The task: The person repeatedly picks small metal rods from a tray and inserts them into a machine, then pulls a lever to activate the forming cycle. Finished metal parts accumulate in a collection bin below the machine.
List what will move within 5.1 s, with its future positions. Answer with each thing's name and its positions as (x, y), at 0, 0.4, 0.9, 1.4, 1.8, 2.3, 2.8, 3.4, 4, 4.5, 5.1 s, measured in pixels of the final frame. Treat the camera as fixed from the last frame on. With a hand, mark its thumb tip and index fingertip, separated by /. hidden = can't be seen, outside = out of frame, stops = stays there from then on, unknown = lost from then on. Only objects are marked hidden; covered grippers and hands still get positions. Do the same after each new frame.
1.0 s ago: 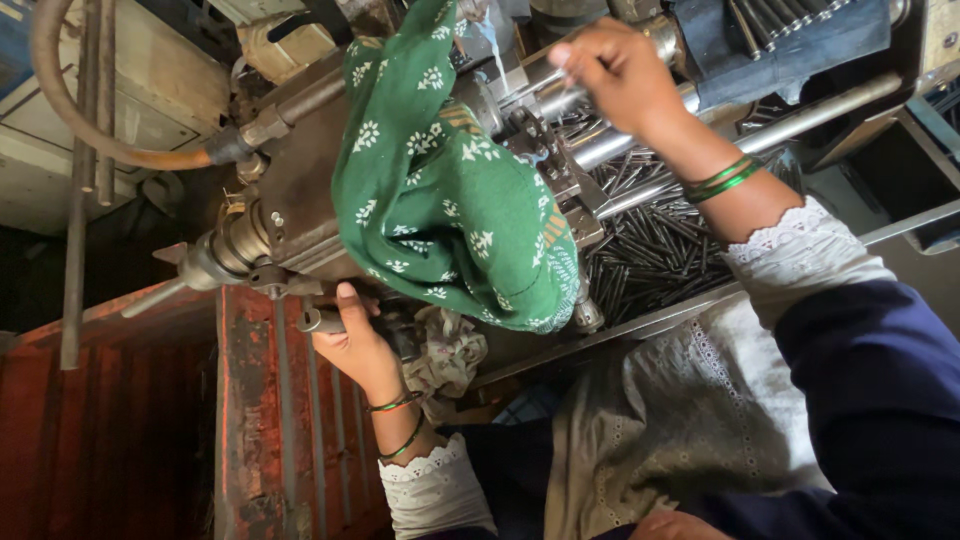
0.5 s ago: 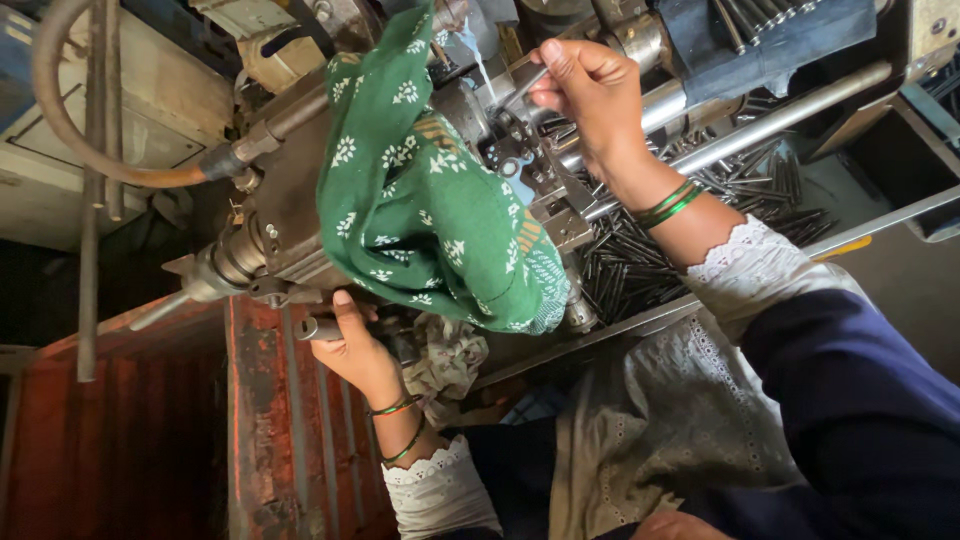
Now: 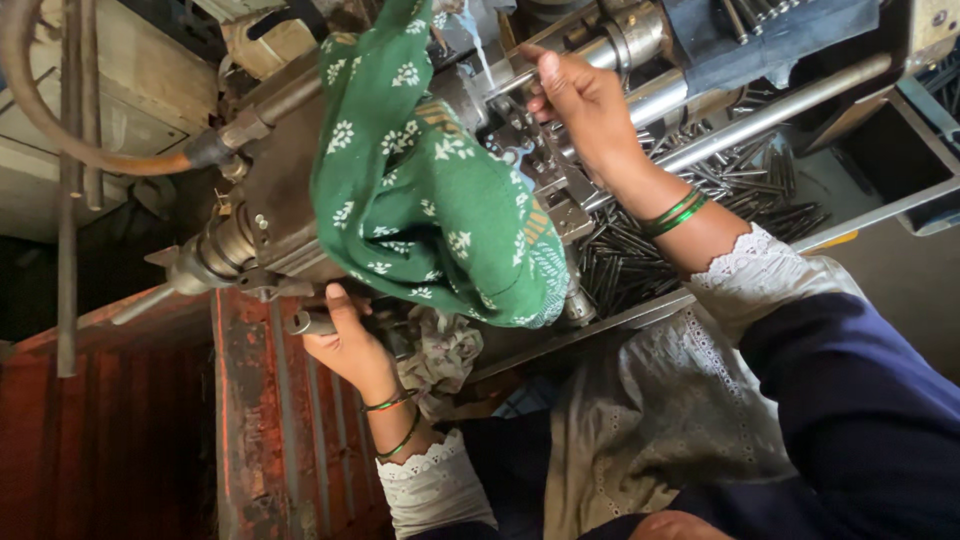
left hand: (331, 288)/(346, 302) (329, 286)/(344, 298) (332, 284)/(346, 297) (333, 284)/(348, 299) (334, 283)/(347, 298) (334, 283)/(350, 301) (334, 283)/(347, 299) (334, 284)/(346, 299) (342, 276)/(352, 290) (345, 275)/(354, 288) (352, 272)/(358, 285)
right hand: (545, 61)/(517, 56) (545, 76)/(495, 73) (558, 102)/(508, 80) (558, 109)/(512, 84) (558, 107)/(512, 84) (559, 108)/(513, 82) (565, 106)/(516, 82) (567, 105)/(515, 80) (585, 95)/(555, 73) (731, 19)/outside (761, 30)/outside

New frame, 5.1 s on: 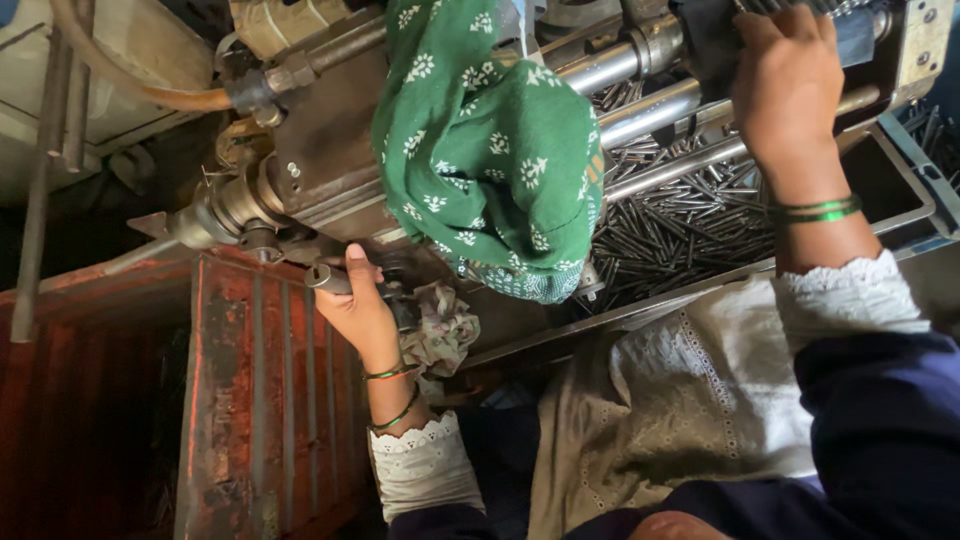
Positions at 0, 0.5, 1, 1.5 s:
small metal rod: hidden (758, 65) (747, 98) hidden
right hand: (763, 58)/(743, 27) (758, 107)/(773, 55) (742, 108)/(744, 95) (743, 101)/(740, 115)

